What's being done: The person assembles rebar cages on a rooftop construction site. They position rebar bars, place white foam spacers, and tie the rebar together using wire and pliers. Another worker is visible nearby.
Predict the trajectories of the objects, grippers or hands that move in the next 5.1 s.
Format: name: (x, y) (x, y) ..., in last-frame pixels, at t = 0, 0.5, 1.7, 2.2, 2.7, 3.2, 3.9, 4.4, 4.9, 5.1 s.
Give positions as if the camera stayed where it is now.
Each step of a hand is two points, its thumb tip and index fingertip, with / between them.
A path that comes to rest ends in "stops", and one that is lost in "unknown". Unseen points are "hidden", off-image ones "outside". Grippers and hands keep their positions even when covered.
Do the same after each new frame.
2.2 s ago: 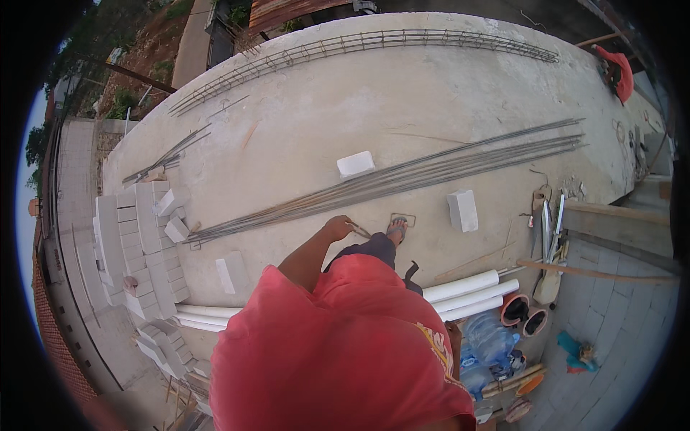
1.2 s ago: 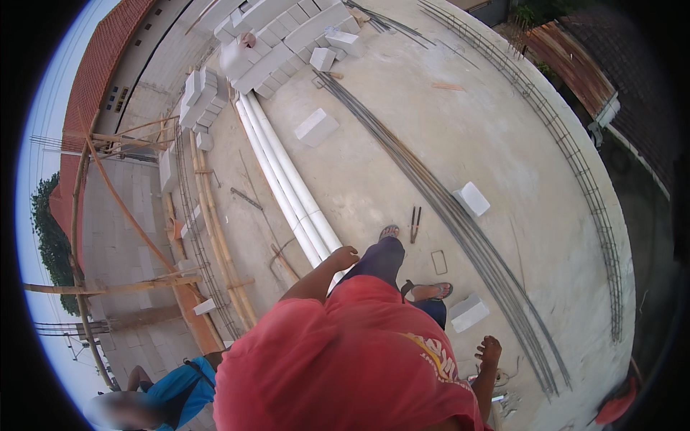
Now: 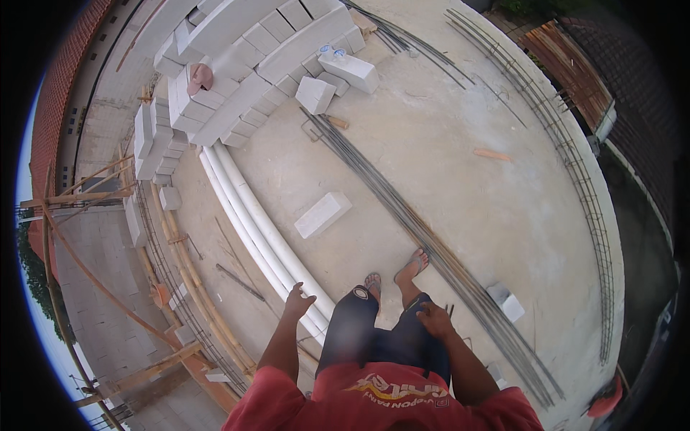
long white lightweight block: (322, 214) (322, 214) (362, 137) (379, 121) stops
left hand: (315, 298)/(300, 283) (320, 233)/(306, 208) (354, 152)/(347, 125) (372, 127)/(368, 103) (353, 126)/(346, 107) (313, 259)/(309, 258) (357, 301)/(353, 296) (417, 380)/(412, 370) (497, 352)/(496, 347) (556, 317)/(554, 313)
right hand: (419, 314)/(424, 305) (361, 277)/(365, 273) (346, 262)/(351, 261) (348, 241)/(350, 239) (351, 236)/(353, 236) (406, 280)/(409, 278) (380, 406)/(377, 408) (440, 430)/(440, 427) outside/(480, 430) (495, 426)/(490, 424)

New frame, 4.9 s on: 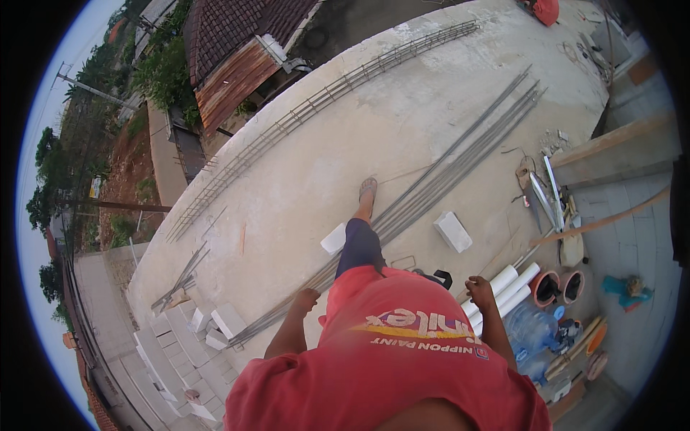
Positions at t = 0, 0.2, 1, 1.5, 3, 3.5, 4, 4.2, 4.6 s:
chipped white lightweight block: (453, 232) (453, 232) (453, 232) (453, 232) (453, 232) (450, 227) (460, 216) (464, 188) (460, 137)
left hand: (317, 296)/(317, 294) (294, 233)/(295, 232) (271, 165)/(271, 167) (273, 201)/(273, 203) (381, 310)/(370, 301) (382, 304)/(369, 297) (408, 283)/(392, 272) (432, 263)/(412, 250) (443, 256)/(423, 246)
right hand: (467, 282)/(470, 279) (463, 261)/(466, 262) (439, 261)/(441, 266) (442, 237)/(445, 241) (465, 258)/(480, 235) (454, 245)/(467, 226) (461, 227)/(478, 215) (467, 199)/(482, 184) (462, 144)/(474, 131)

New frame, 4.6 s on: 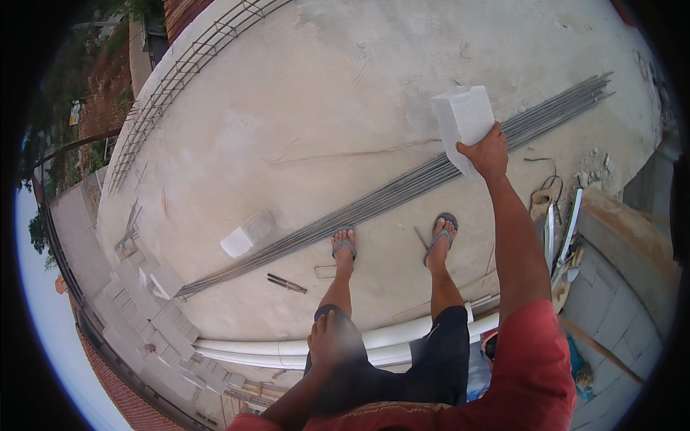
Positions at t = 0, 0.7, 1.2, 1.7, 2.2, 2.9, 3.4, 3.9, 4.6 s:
chipped white lightweight block: (465, 126) (462, 110) (460, 108) (461, 109) (467, 114) (470, 115) (470, 115) hidden hidden
left hand: (352, 337)/(329, 312) (361, 339)/(335, 320) (362, 336)/(336, 317) (363, 335)/(339, 317) (359, 336)/(336, 317) (377, 353)/(352, 339) (349, 374)/(349, 372) (327, 386)/(332, 378) (343, 371)/(341, 367)
right hand: (462, 145)/(496, 126) (459, 125)/(490, 101) (459, 131)/(492, 104) (468, 136)/(489, 104) (474, 141)/(497, 109) (471, 259)/(477, 233) (490, 298)/(500, 270) (279, 287)/(254, 254) (255, 235)/(228, 226)

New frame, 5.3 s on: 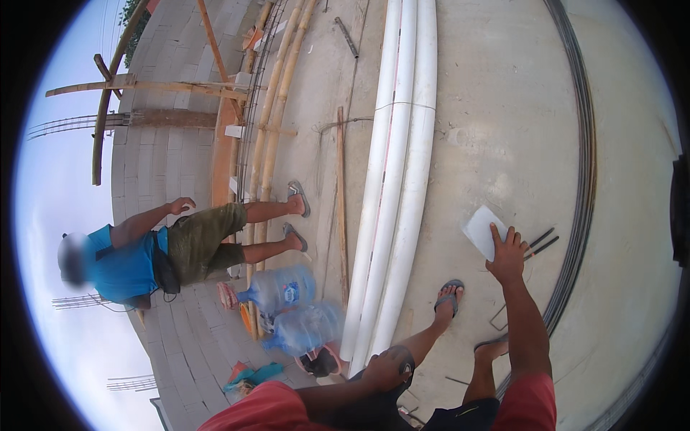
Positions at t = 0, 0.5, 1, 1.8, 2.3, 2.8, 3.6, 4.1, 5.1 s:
right hand: (493, 264)/(498, 226) (492, 300)/(507, 272) unknown

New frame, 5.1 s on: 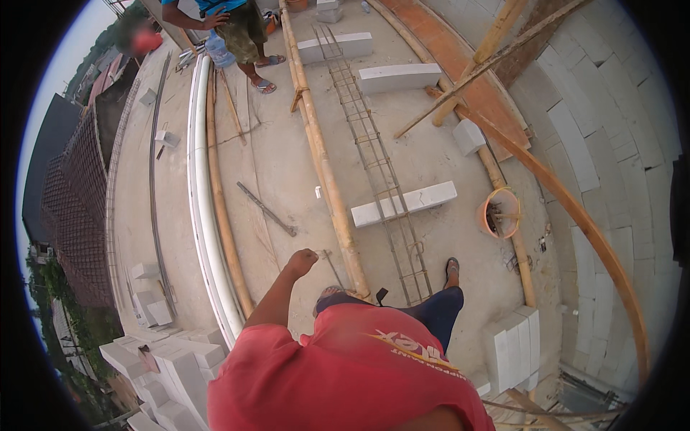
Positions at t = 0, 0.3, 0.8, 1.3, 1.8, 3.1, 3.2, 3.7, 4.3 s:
left hand: (316, 257)/(314, 258) (343, 322)/(336, 321) (421, 346)/(417, 346) (469, 376)/(467, 377) (469, 362)/(467, 362) (462, 350)/(461, 351) (450, 357)/(449, 356) (461, 346)/(463, 345) (467, 311)/(470, 311)
right hand: (430, 371)/(433, 370) (517, 293)/(519, 287) (545, 271)/(542, 264) (519, 240)/(514, 234) (516, 225)/(513, 225) (476, 212)/(471, 206) (477, 216)/(474, 210) (452, 196)/(444, 193) (428, 188)/(425, 185)

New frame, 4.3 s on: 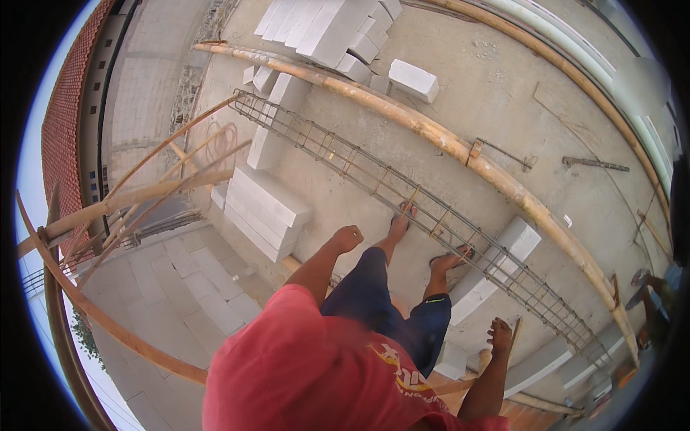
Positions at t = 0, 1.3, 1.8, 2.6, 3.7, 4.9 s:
long rebar cage: (431, 215) (431, 214) (432, 217) (429, 212) (463, 257) (409, 231)
left hand: (362, 237)/(358, 237) (386, 187)/(380, 182) (377, 183)/(372, 183) (384, 181)/(379, 187) (314, 155)/(310, 161) (224, 154)/(227, 158)
right hand: (494, 322)/(495, 319) (522, 278)/(515, 284) (520, 280)/(514, 288) (518, 296)/(518, 302) (502, 288)/(496, 296) (476, 264)/(476, 269)

